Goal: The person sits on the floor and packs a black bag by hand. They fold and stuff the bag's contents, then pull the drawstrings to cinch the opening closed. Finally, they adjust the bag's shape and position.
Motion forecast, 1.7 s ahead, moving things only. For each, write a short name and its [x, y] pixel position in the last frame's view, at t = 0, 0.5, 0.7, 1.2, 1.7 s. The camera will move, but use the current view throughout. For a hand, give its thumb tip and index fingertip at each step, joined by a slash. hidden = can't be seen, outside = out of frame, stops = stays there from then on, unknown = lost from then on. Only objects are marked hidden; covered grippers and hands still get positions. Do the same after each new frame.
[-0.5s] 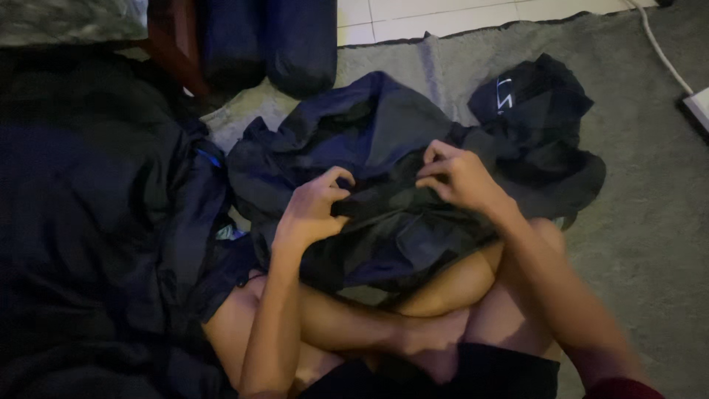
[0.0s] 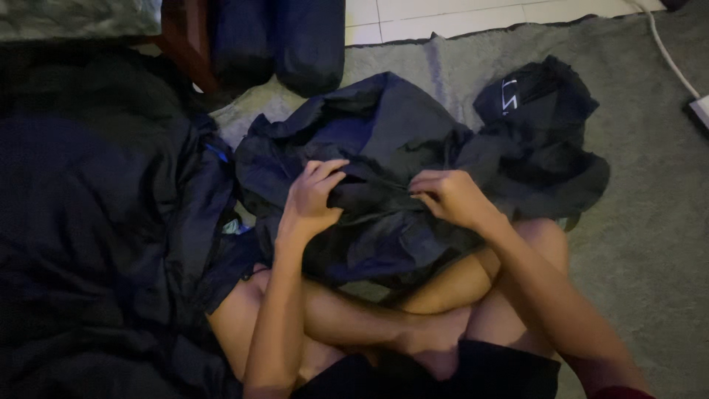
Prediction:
left hand: [337, 207]/[343, 179] [343, 182]/[344, 167] [341, 174]/[341, 170] [339, 180]/[336, 161] [326, 190]/[318, 171]
right hand: [418, 197]/[414, 195] [428, 193]/[424, 191] [425, 188]/[419, 184] [430, 168]/[430, 170] [437, 164]/[435, 169]

